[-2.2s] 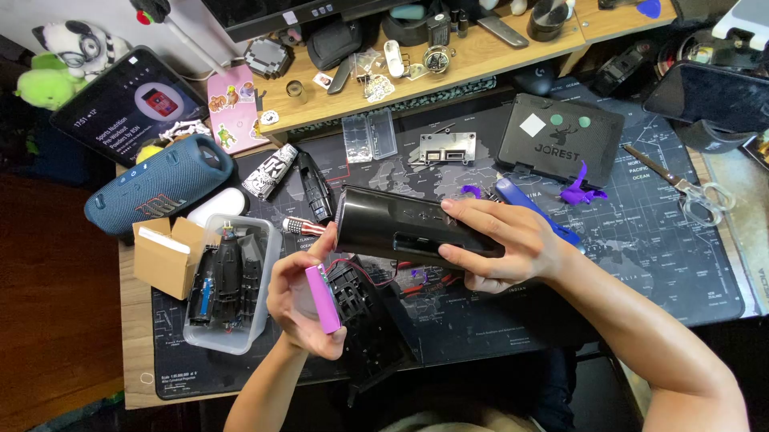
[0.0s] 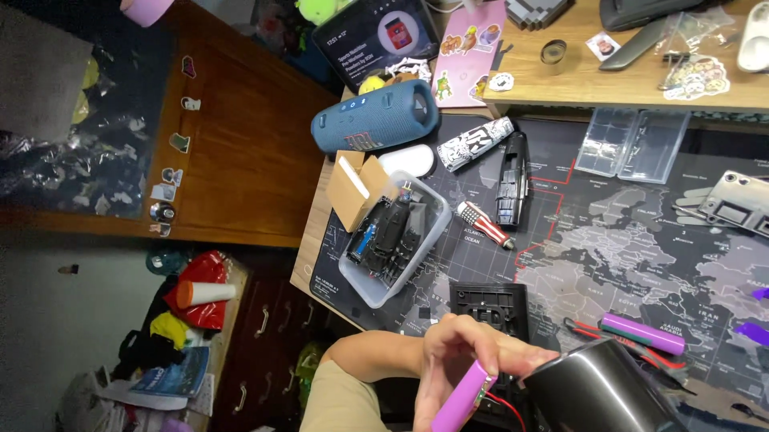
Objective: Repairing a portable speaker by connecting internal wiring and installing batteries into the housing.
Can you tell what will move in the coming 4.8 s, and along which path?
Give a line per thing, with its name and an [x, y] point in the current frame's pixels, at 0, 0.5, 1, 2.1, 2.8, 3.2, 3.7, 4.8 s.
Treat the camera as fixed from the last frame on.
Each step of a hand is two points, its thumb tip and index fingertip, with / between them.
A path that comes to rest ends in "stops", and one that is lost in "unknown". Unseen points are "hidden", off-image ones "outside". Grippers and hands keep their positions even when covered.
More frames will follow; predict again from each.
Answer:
black speaker housing: [607, 396] [609, 390] [715, 381] [690, 343] [680, 338] [683, 343] [679, 333] [680, 311]
pink cylindrical battery: [461, 398] [462, 393] [498, 314] [504, 287] [502, 277] [516, 313] [527, 302] [530, 270]
left hand: outside/[490, 365] outside/[493, 360] [488, 370]/[523, 281] [503, 337]/[530, 245] [499, 325]/[527, 240] [530, 361]/[525, 287] [541, 347]/[529, 274] [542, 323]/[535, 236]

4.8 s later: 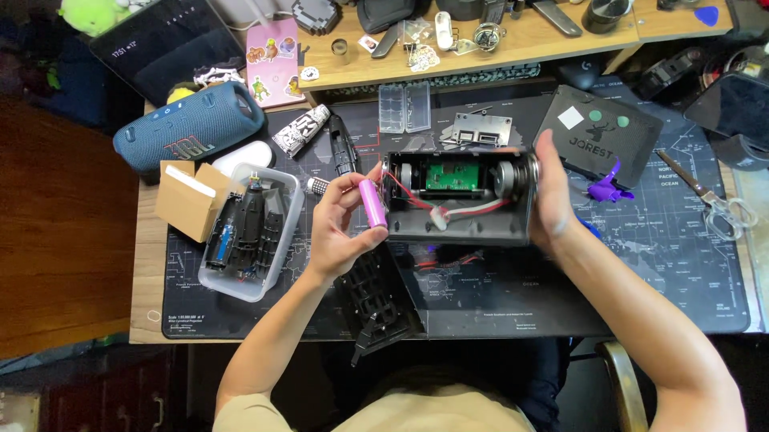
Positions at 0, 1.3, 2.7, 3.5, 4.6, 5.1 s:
pink cylindrical battery: [373, 204] [382, 265] [376, 265] [381, 287] [361, 253] [356, 243]
left hand: [392, 235]/[367, 181] [402, 302]/[381, 233] [394, 305]/[376, 232] [382, 319]/[389, 255] [384, 291]/[363, 224] [377, 283]/[355, 215]
right hand: [550, 131]/[492, 155] [455, 208]/[453, 191] [468, 180]/[467, 180] [469, 185]/[471, 185] [515, 141]/[503, 140] [466, 187]/[456, 181]

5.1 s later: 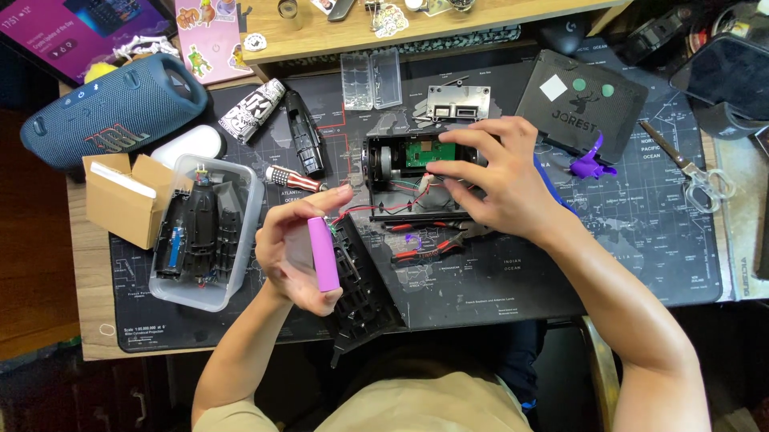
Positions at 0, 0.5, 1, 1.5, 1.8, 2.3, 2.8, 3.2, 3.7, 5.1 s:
pink cylindrical battery: [323, 253] [327, 254] [333, 257] [333, 257] [333, 257] [333, 261] [336, 283] [342, 286] [347, 290] [333, 188]
left hand: [351, 299]/[320, 220] [354, 298]/[323, 220] [358, 300]/[329, 224] [358, 300]/[329, 224] [358, 300]/[329, 224] [355, 305]/[329, 229] [344, 331]/[339, 248] [346, 334]/[351, 251] [355, 333]/[355, 256] [352, 206]/[318, 169]
right hand: [444, 175]/[434, 170] [448, 182]/[436, 193] [450, 183]/[438, 201] [452, 187]/[441, 199] [453, 190]/[440, 197] [482, 153]/[465, 165] [490, 147]/[470, 159] [485, 149]/[466, 162] [431, 203]/[429, 190] [460, 172]/[456, 170]

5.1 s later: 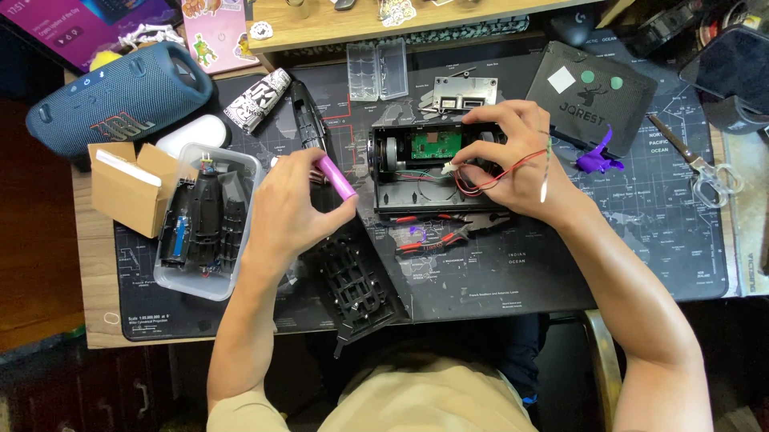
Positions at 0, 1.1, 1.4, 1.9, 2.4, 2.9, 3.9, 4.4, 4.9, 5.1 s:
black speaker housing: [439, 168] [440, 170] [440, 165] [440, 161] [443, 150] [434, 142] [438, 139] stops
left hand: [355, 196]/[322, 158] [389, 169]/[388, 118] [431, 178]/[433, 161] [438, 162]/[431, 159] [435, 150]/[433, 150] [432, 122]/[430, 140] stops
right hand: [465, 164]/[461, 161] [460, 159]/[463, 167] [459, 157]/[465, 161] [463, 151]/[466, 155] [457, 145]/[459, 146] [456, 144]/[458, 146] [457, 143]/[458, 139] [456, 142]/[458, 139] [454, 140]/[470, 143] [455, 137]/[470, 126]

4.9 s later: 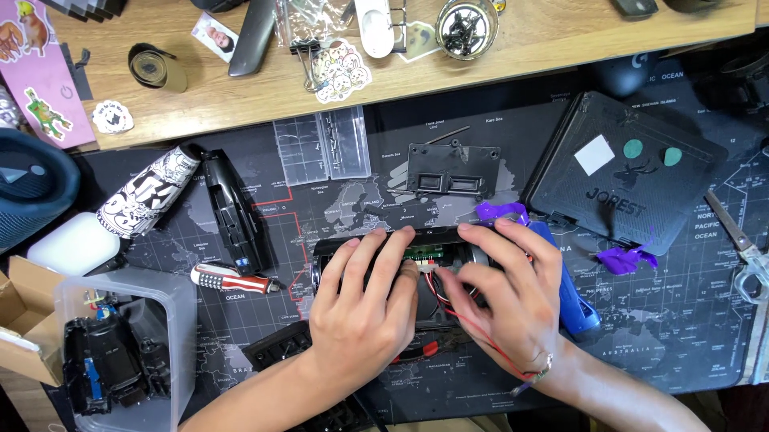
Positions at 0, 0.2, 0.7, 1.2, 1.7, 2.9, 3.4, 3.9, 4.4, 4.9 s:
black speaker housing: [416, 276] [417, 278] [421, 291] [426, 299] [421, 284] [416, 335] [433, 327] [444, 346] [447, 364] [459, 344]
left hand: [409, 268]/[409, 273] [408, 265]/[407, 276] [409, 283]/[404, 282] [404, 277]/[400, 268] [410, 273]/[397, 238] [425, 311]/[407, 261] [442, 310]/[439, 275] [446, 304]/[442, 271] [442, 314]/[439, 282] [423, 346]/[424, 253]
right hand: [440, 267]/[462, 278] [441, 262]/[462, 259] [441, 271]/[445, 241] [439, 299]/[440, 257] [438, 281]/[439, 238] [434, 337]/[466, 284] [495, 318]/[521, 221] [512, 373]/[495, 254] [513, 405]/[494, 285] [524, 304]/[599, 229]

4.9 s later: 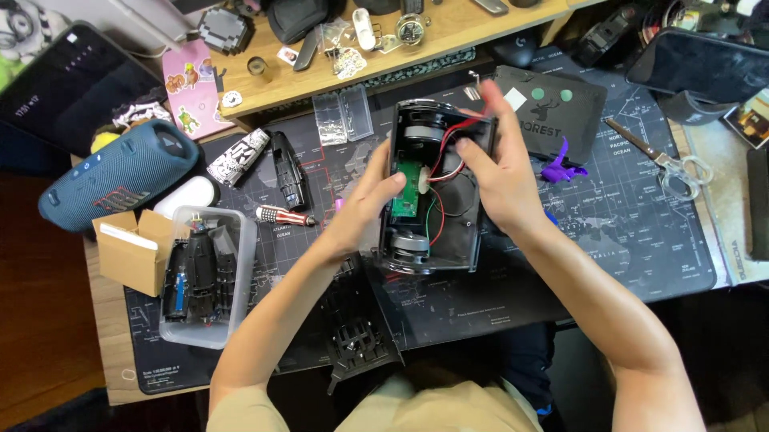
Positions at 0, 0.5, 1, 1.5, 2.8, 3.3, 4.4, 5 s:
black speaker housing: [433, 187] [421, 184] [419, 188] [423, 192] [423, 198] [424, 199] [416, 174] [403, 155]
left hand: [405, 174]/[405, 133] [401, 171]/[419, 153] [390, 168]/[417, 173] [393, 168]/[406, 162] [393, 174]/[414, 171] [388, 174]/[406, 166] [403, 148]/[399, 134] [414, 127]/[416, 108]
right hand: [463, 142]/[488, 79] [419, 182]/[428, 172] [417, 187]/[420, 178] [411, 186]/[424, 184] [411, 192]/[424, 189] [412, 193]/[423, 189] [480, 115]/[474, 115] [453, 166]/[447, 154]

